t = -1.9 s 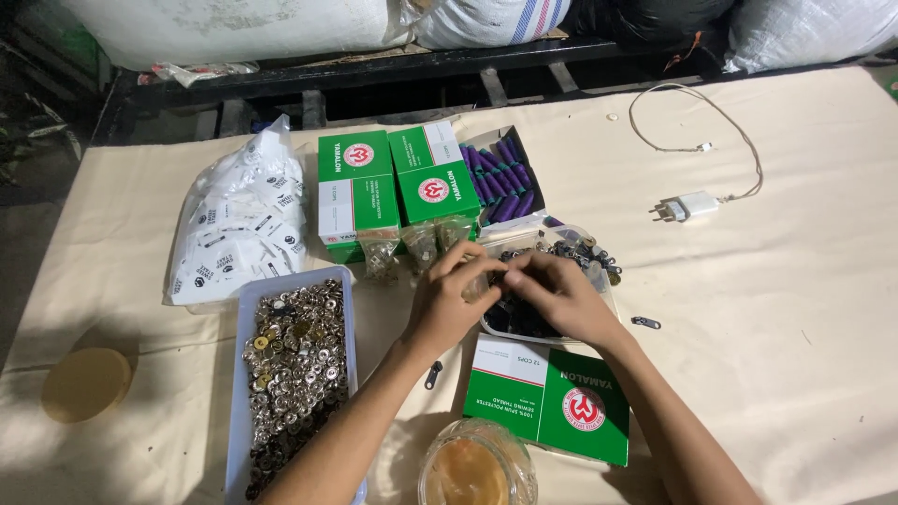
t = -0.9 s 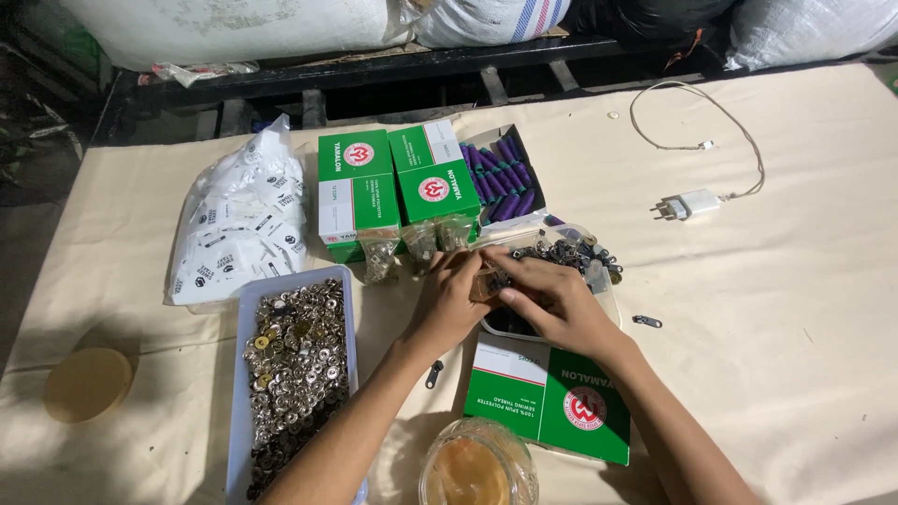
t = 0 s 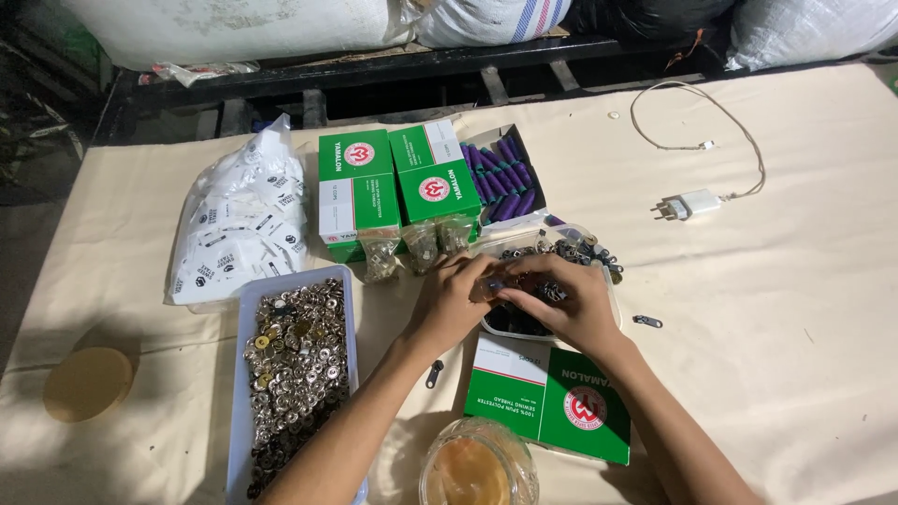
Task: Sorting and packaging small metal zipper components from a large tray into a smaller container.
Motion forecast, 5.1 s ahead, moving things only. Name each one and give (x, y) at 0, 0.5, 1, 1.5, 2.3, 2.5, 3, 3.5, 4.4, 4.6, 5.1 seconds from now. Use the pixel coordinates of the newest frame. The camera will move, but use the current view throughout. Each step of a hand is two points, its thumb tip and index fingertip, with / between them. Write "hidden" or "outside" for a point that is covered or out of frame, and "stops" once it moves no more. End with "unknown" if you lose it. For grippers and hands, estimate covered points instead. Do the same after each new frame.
small clear plastic bag: (480, 283) (420, 246) (437, 247) (449, 250) (466, 263) (474, 266) (464, 261) (448, 255) (463, 264) stops
left hand: (500, 285)/(499, 271) (444, 235)/(423, 228) (462, 238)/(451, 223) (473, 246)/(465, 229) (488, 262)/(484, 244) (503, 269)/(497, 246) (497, 257)/(490, 236) (470, 242)/(473, 239) (483, 253)/(484, 249) stops
right hand: (507, 289)/(509, 265) (512, 283)/(504, 256) (515, 282)/(508, 265) (532, 261)/(537, 257) (520, 264)/(511, 264) (514, 255)/(504, 271) (515, 268)/(515, 261) (503, 322)/(513, 269) (555, 267)/(531, 247) (538, 280)/(515, 252) (543, 278)/(523, 232)

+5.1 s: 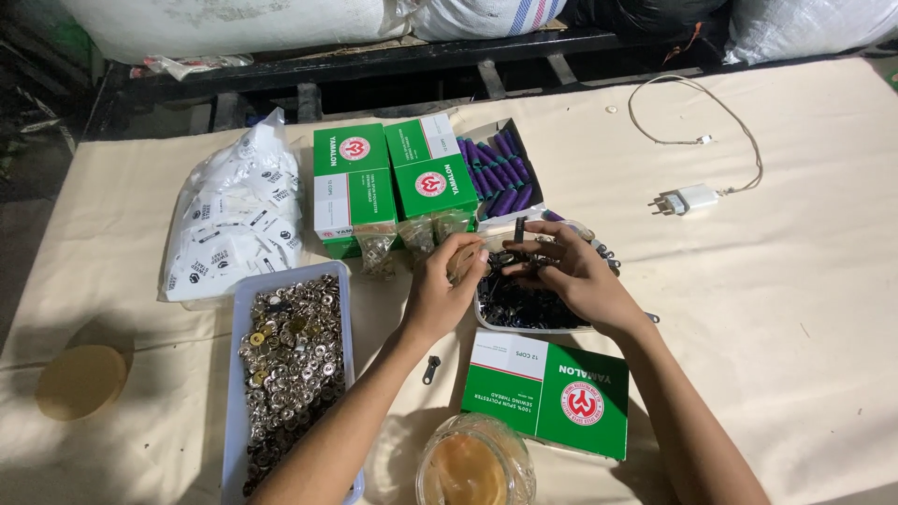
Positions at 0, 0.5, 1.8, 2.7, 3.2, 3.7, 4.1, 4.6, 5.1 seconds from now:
small clear plastic bag: (463, 261) (464, 262) (461, 257) (468, 260) (476, 274) (472, 269) (472, 267) (479, 273) (481, 275)
left hand: (484, 254)/(483, 246) (484, 254)/(484, 247) (482, 250)/(474, 236) (486, 256)/(481, 243) (496, 275)/(497, 258) (490, 264)/(490, 251) (490, 263)/(490, 251) (504, 278)/(495, 256) (499, 281)/(499, 252)
right hand: (540, 274)/(520, 228) (527, 267)/(517, 233) (509, 292)/(506, 263) (526, 307)/(525, 275) (525, 270)/(514, 254) (526, 273)/(518, 259) (511, 292)/(506, 269) (525, 263)/(514, 257) (515, 265)/(501, 281)

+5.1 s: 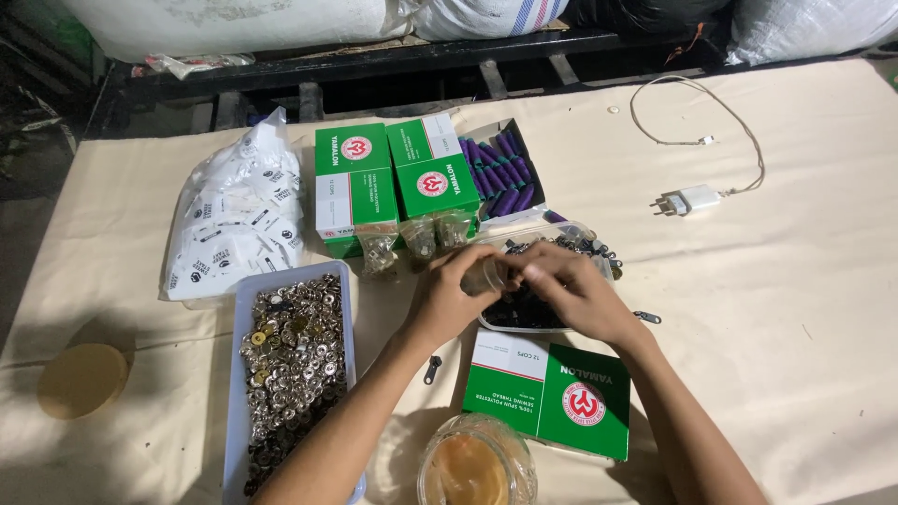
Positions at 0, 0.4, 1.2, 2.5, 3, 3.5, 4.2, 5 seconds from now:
small clear plastic bag: (483, 275) (442, 242) (477, 272) (481, 269) (485, 272) (487, 274) (435, 251) (481, 260)
left hand: (501, 281)/(501, 252) (431, 228)/(452, 225) (503, 269)/(494, 249) (497, 278)/(501, 245) (504, 275)/(500, 246) (511, 285)/(501, 246) (413, 224)/(432, 213) (497, 262)/(496, 231)
right hand: (517, 265)/(503, 281) (552, 303)/(550, 290) (520, 288)/(519, 265) (523, 276)/(530, 261) (528, 269)/(526, 254) (529, 269)/(529, 256) (537, 274)/(529, 261) (528, 266)/(526, 250)

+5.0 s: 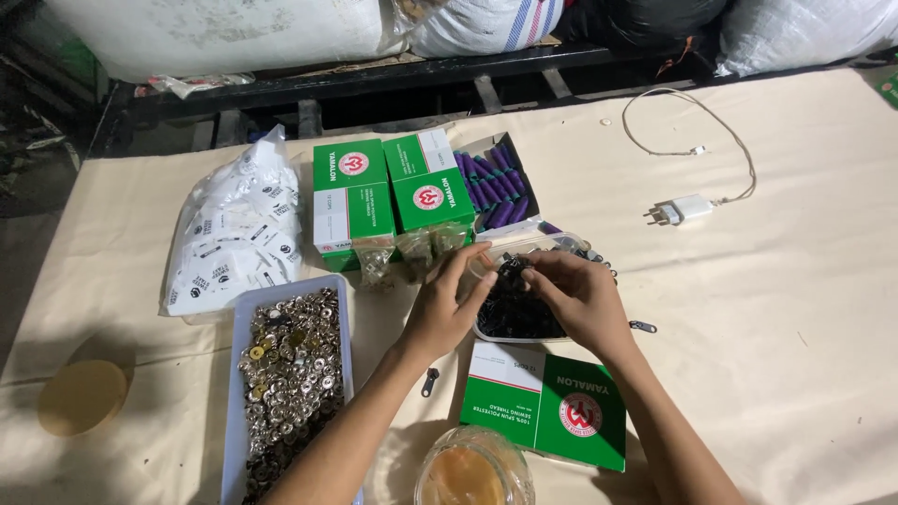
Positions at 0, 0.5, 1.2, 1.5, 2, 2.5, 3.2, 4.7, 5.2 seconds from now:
small clear plastic bag: (476, 272) (481, 284) (483, 286) (470, 272) (455, 265) (446, 262) (437, 258) (470, 284) (471, 284)
left hand: (491, 274)/(490, 243) (501, 289)/(500, 255) (499, 298)/(498, 258) (497, 278)/(491, 252) (466, 257)/(475, 242) (436, 248)/(466, 247) (455, 265)/(453, 238) (486, 279)/(489, 264) (486, 276)/(490, 263)
right hand: (522, 277)/(521, 261) (517, 283)/(519, 268) (519, 284)/(521, 268) (532, 268)/(529, 255) (541, 314)/(531, 295) (542, 269)/(537, 256) (523, 321)/(521, 295) (525, 316)/(522, 292) (522, 323)/(517, 305)

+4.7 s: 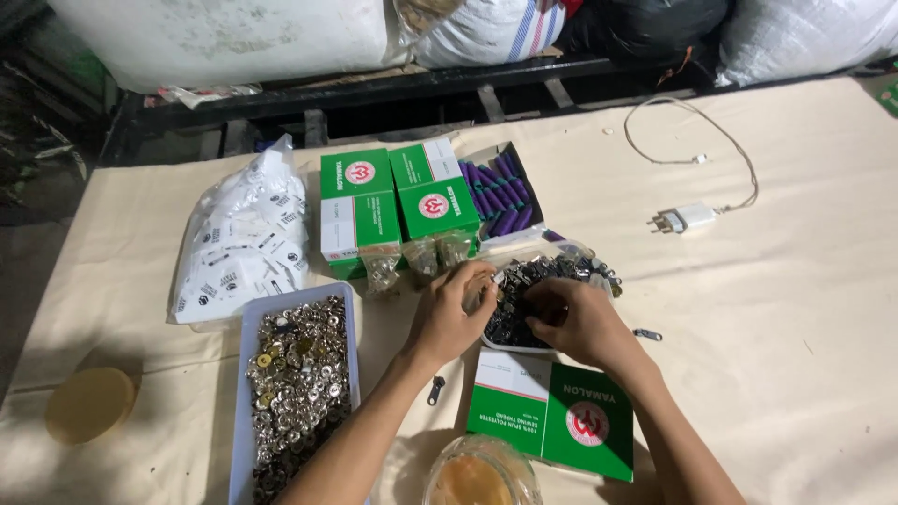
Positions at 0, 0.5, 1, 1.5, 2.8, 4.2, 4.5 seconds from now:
small clear plastic bag: (476, 290) (476, 291) (484, 297) (477, 288) (441, 277) (446, 254) (441, 262)
left hand: (491, 286)/(494, 271) (492, 283)/(494, 270) (509, 304)/(504, 279) (500, 293)/(493, 269) (419, 240)/(453, 239) (464, 252)/(449, 234) (458, 248)/(456, 250)
right hand: (530, 322)/(527, 299) (527, 330)/(522, 311) (520, 299)/(518, 292) (530, 280)/(528, 270) (531, 295)/(532, 268) (546, 285)/(537, 261) (516, 315)/(511, 297)

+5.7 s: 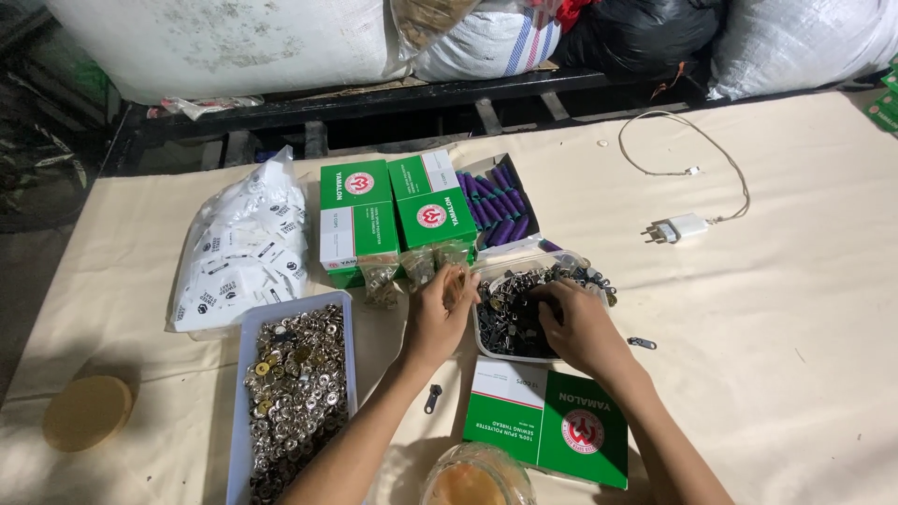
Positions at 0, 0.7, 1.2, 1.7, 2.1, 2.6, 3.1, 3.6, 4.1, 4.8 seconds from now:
small clear plastic bag: (455, 290) (464, 297) (480, 309) (484, 313) (483, 310) (478, 305) (478, 307) (443, 279) (442, 275) (447, 272)
pinch of black zipper sliders: hidden hidden (530, 301) (525, 296) (516, 301) (508, 302) (512, 289) hidden hidden hidden
left hand: (473, 278)/(470, 290) (494, 292)/(476, 303) (500, 307)/(493, 299) (502, 311)/(501, 306) (508, 321)/(507, 294) (503, 308)/(503, 291) (504, 308)/(487, 297) (450, 269)/(463, 281) (459, 285)/(450, 265) (469, 272)/(441, 242)
right hand: (541, 305)/(532, 294) (526, 326)/(527, 312) (530, 309)/(523, 301) (529, 301)/(525, 291) (527, 307)/(520, 295) (518, 316)/(510, 300) (525, 302)/(525, 281) (542, 295)/(548, 277) (522, 334)/(533, 288) (537, 292)/(530, 293)

